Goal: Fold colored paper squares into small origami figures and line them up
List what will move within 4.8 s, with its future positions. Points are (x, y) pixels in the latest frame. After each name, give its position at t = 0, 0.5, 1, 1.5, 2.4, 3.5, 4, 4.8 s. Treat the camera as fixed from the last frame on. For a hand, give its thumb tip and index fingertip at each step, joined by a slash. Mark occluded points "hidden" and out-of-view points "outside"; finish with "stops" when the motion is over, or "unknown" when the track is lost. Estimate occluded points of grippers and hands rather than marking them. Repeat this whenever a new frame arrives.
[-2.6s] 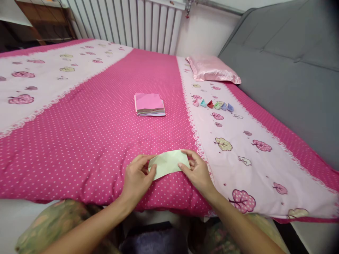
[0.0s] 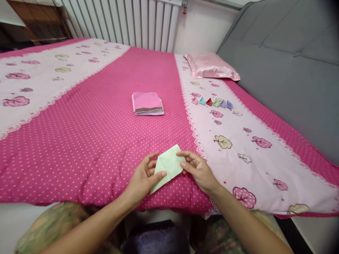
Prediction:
light green origami paper: (167, 167) (171, 170) (167, 181) (168, 172) (169, 186) (167, 181) (170, 179) (170, 181)
left hand: (168, 171)/(163, 156) (170, 176)/(169, 175) (170, 173)/(167, 173) (164, 166)/(161, 171) (159, 161)/(162, 168) (174, 187)/(170, 165) (174, 187)/(170, 163) (164, 181)/(169, 165)
right hand: (181, 162)/(177, 154) (175, 173)/(172, 163) (174, 173)/(176, 178) (167, 179)/(168, 169) (171, 180)/(176, 184) (171, 177)/(168, 171) (168, 182)/(168, 169) (173, 178)/(167, 166)

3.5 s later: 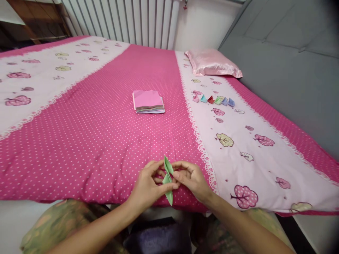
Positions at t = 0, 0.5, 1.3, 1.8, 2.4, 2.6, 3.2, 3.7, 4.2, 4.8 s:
light green origami paper: (168, 179) (171, 177) (171, 179) (170, 173) (167, 176) (166, 175) (166, 172) stops
left hand: (175, 185)/(171, 163) (175, 185)/(171, 161) (165, 179)/(171, 163) (157, 172)/(170, 162) (159, 184)/(166, 167) (166, 195)/(167, 166) (159, 178)/(160, 175) (157, 175)/(160, 174) (157, 175)/(160, 174) (156, 171)/(159, 173)
right hand: (172, 175)/(169, 169) (170, 180)/(169, 167) (174, 176)/(168, 164) (182, 170)/(173, 166) (177, 178)/(162, 162) (172, 187)/(162, 162) (174, 184)/(166, 171) (174, 180)/(170, 167) (174, 180)/(170, 167) (173, 175)/(170, 168)

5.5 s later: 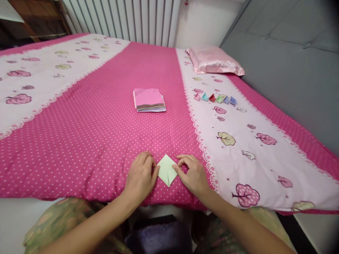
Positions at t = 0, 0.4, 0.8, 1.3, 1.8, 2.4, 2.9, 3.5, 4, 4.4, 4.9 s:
left hand: (157, 165)/(155, 167) (163, 170)/(166, 169) (162, 169)/(164, 169) (153, 172)/(157, 171) (162, 173)/(170, 165) (167, 169)/(166, 152) (165, 172)/(170, 155) (162, 176)/(167, 175) (168, 177)/(159, 180) (170, 172)/(166, 156) (167, 168)/(164, 155)
right hand: (176, 165)/(178, 168) (179, 165)/(170, 165) (173, 169)/(170, 170) (184, 174)/(176, 170) (178, 167)/(171, 166) (176, 170)/(174, 157) (176, 171)/(175, 160) (181, 171)/(174, 172) (172, 175)/(180, 172) (174, 172)/(179, 165) (179, 168)/(182, 161)

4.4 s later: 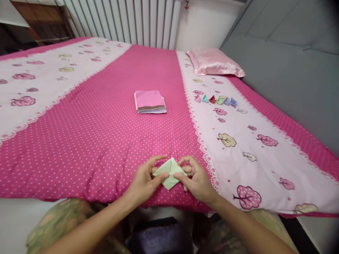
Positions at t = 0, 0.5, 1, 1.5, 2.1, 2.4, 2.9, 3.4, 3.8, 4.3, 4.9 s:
light green origami paper: (171, 172) (169, 170) (167, 168) (167, 169) (166, 170) (165, 170) (164, 170) (165, 170) (169, 166) (173, 174) (176, 179)
left hand: (171, 173)/(167, 157) (168, 169)/(165, 157) (170, 175)/(169, 173) (171, 178)/(171, 175) (173, 178)/(170, 178) (173, 177)/(170, 178) (170, 174)/(167, 178) (172, 174)/(168, 176) (176, 178)/(175, 179) (172, 173)/(171, 170) (167, 171)/(168, 173)
right hand: (175, 173)/(179, 166) (180, 169)/(183, 162) (178, 171)/(175, 168) (174, 177)/(171, 164) (174, 175)/(171, 174) (174, 175)/(169, 174) (174, 174)/(169, 177) (172, 177)/(173, 176) (174, 172)/(177, 172) (174, 174)/(172, 171) (180, 174)/(172, 175)

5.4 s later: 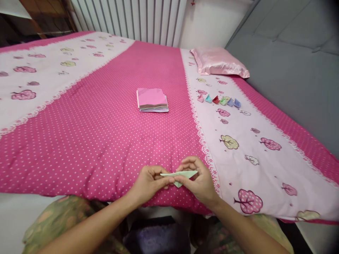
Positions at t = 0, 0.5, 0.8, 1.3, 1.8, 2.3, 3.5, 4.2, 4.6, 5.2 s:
light green origami paper: (179, 176) (176, 173) (172, 172) (172, 176) (177, 187) (177, 189) (173, 172) (174, 175) stops
left hand: (177, 179)/(173, 182) (175, 177)/(174, 177) (173, 172)/(169, 178) (175, 177)/(170, 187) (177, 186)/(167, 196) (178, 189)/(168, 197) (177, 180)/(180, 177) (179, 186)/(177, 170) stops
right hand: (175, 176)/(182, 164) (174, 181)/(177, 172) (175, 178)/(178, 169) (176, 176)/(177, 171) (177, 176)/(178, 178) (179, 172)/(178, 177) (179, 173)/(177, 169) stops

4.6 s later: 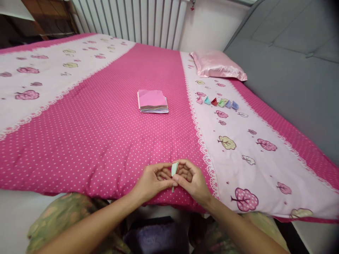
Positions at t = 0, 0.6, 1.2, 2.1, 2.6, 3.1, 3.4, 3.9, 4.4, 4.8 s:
light green origami paper: (174, 173) (174, 174) (175, 175) (175, 174) (175, 173) (176, 175) (177, 176) (177, 173) (174, 172) (170, 166)
left hand: (178, 183)/(176, 167) (179, 183)/(177, 168) (179, 184)/(178, 175) (178, 183)/(179, 175) (178, 181)/(180, 170) (175, 182)/(178, 169) (174, 180)/(176, 167) (172, 176)/(178, 167) (170, 176)/(175, 161) (174, 168)/(177, 162)
right hand: (174, 176)/(174, 165) (176, 172)/(175, 166) (176, 171)/(175, 167) (177, 168)/(175, 165) (177, 169)/(174, 165) (178, 179)/(174, 164) (183, 179)/(177, 163) (179, 175)/(177, 162) (183, 174)/(178, 165) (180, 176)/(179, 171)

